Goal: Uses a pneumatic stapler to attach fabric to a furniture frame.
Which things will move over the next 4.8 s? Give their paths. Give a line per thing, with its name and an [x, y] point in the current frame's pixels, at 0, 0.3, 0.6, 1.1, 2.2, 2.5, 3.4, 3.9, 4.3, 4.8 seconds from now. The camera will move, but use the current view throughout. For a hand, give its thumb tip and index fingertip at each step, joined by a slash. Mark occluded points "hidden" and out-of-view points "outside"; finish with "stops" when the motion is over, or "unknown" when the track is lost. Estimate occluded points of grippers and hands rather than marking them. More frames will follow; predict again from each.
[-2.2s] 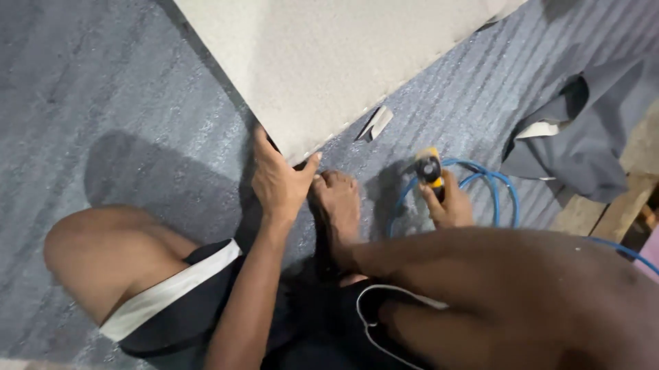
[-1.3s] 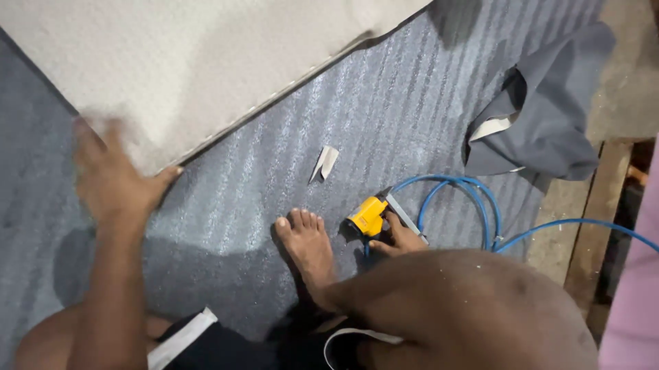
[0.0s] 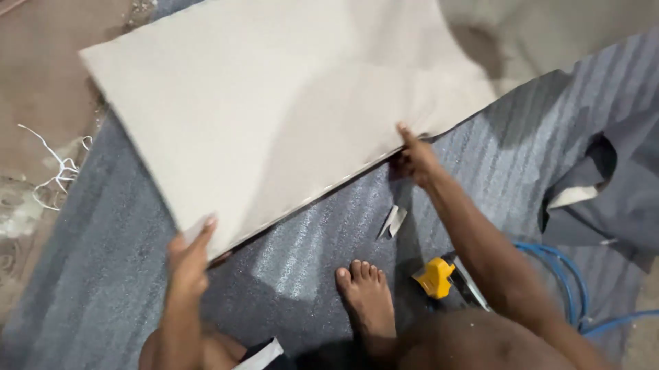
beige fabric-covered furniture panel: [304, 103] [292, 119] [292, 132] [266, 134] [297, 139] [286, 139] [299, 139] [300, 144] [289, 148] [292, 151]
left hand: [214, 223]/[210, 222] [152, 255]/[149, 257] [97, 280]/[71, 296] [225, 250]/[203, 239] [341, 215]/[336, 181] [343, 212]/[339, 178] [343, 195]/[352, 166] [344, 196]/[352, 164] [343, 198]/[358, 170] [347, 212]/[372, 185]
right hand: [402, 124]/[403, 147] [348, 206]/[347, 209] [390, 196]/[389, 174] [394, 168]/[388, 159] [374, 180]/[363, 171] [371, 189]/[361, 180] [374, 192]/[366, 184] [371, 200]/[364, 190] [368, 203]/[359, 193] [371, 216]/[358, 202]

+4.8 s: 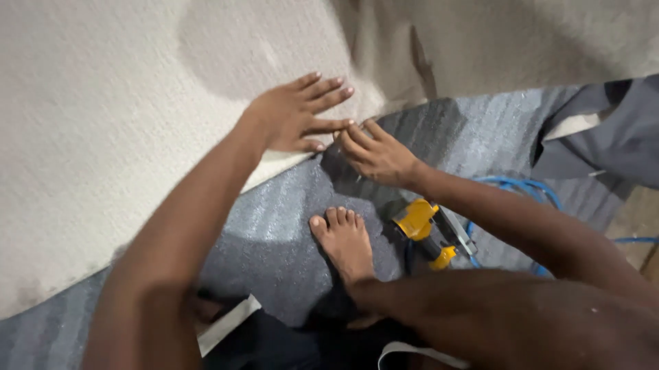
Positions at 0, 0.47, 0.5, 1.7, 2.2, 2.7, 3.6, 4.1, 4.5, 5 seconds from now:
yellow pneumatic stapler with blue hose: [430, 232] [426, 228] [425, 228] [339, 174] [339, 173] [343, 176] [316, 160] [306, 161] [304, 155] [296, 154]
beige fabric-covered furniture panel: [257, 77] [236, 45] stops
left hand: [328, 153]/[357, 121] [318, 155]/[357, 125] [318, 155]/[357, 125] [300, 159]/[350, 129] [295, 156]/[350, 124] [289, 156]/[292, 108] [284, 189]/[285, 161] [300, 183]/[289, 149] [305, 188]/[289, 152] [305, 182]/[286, 147]
right hand: [353, 158]/[340, 142] [397, 226]/[416, 196] [402, 236]/[423, 205] [349, 161]/[353, 168] [342, 159]/[348, 167] [357, 153]/[360, 166] [321, 137]/[329, 151] [312, 138]/[315, 150] [309, 132]/[316, 148] [301, 135]/[308, 145]

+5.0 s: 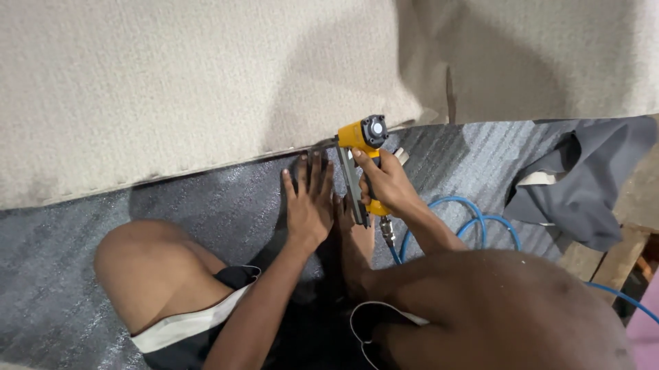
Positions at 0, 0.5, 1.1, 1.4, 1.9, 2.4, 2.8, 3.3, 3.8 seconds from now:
yellow pneumatic stapler with blue hose: [362, 165] [357, 170] [357, 166] [357, 168] [355, 167] [352, 170] [380, 173] [451, 235] [458, 240]
left hand: [336, 196]/[327, 161] [312, 183]/[310, 139] [339, 195]/[315, 154] [338, 202]/[311, 163] [340, 202]/[312, 162] [337, 204]/[317, 165] [343, 206]/[321, 165] [339, 191]/[317, 146] [321, 169]/[290, 124]
right hand: [355, 152]/[353, 162] [351, 154]/[349, 164] [348, 154]/[346, 164] [348, 154]/[347, 169] [343, 155]/[340, 165] [336, 157]/[334, 162] [368, 162]/[366, 156] [422, 220]/[432, 201] [444, 170]/[452, 149]

